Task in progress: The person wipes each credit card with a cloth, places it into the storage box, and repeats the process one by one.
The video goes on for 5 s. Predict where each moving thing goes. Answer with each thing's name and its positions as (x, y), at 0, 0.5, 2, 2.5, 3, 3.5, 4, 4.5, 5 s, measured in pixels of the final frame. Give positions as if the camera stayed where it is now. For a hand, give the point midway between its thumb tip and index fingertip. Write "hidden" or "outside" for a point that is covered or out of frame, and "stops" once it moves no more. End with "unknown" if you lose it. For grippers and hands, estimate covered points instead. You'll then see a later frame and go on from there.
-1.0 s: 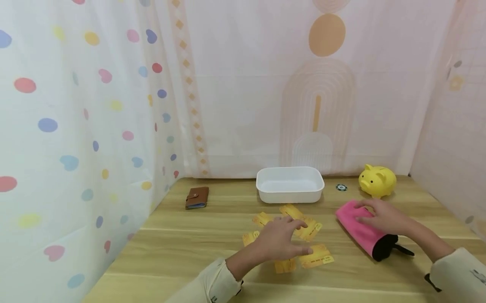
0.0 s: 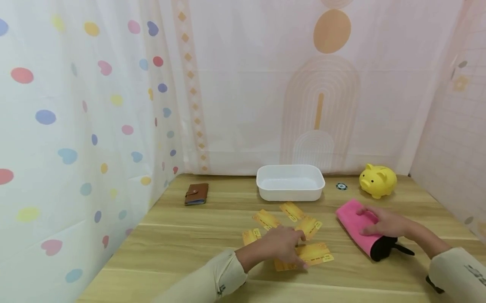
yellow credit card: (316, 253) (316, 255) (322, 255) (324, 256) (323, 253) (323, 252) (322, 246) stops
left hand: (296, 254) (290, 259) (296, 252) (297, 250) (298, 245) (300, 245) (300, 240) (299, 234) (300, 238)

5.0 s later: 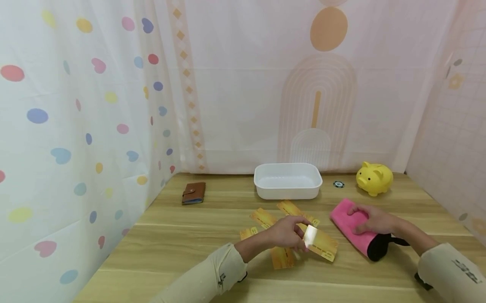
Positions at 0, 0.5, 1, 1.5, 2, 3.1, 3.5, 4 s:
pink cloth with black trim: (358, 230) (358, 230) (358, 229) (355, 229) (354, 230) (357, 224) (362, 216) (359, 217)
yellow credit card: (320, 243) (318, 240) (320, 237) (317, 226) (316, 218) (314, 213) stops
left hand: (298, 236) (300, 233) (299, 231) (296, 223) (295, 216) (292, 212) (287, 209) (287, 209)
right hand: (338, 222) (338, 222) (335, 217) (331, 217) (329, 219) (330, 211) (339, 202) (335, 201)

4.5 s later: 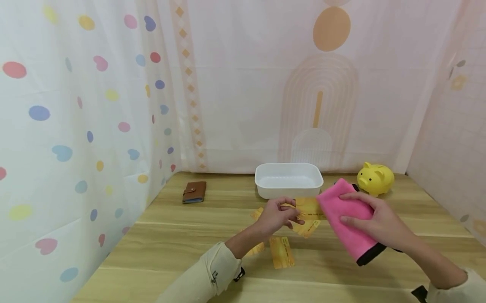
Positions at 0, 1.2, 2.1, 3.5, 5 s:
pink cloth with black trim: (352, 221) (333, 215) (328, 217) (343, 214) (358, 211)
right hand: (328, 207) (312, 205) (310, 208) (326, 204) (340, 202)

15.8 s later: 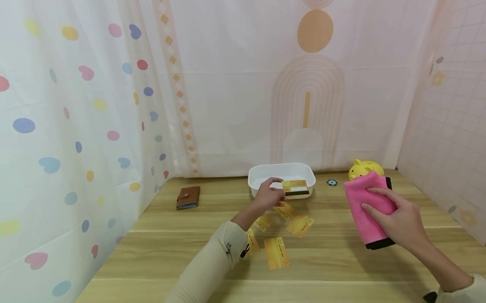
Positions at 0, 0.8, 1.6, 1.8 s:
yellow credit card: (295, 189) (271, 182) (269, 186) (269, 186)
left hand: (273, 186) (252, 179) (256, 203) (251, 215)

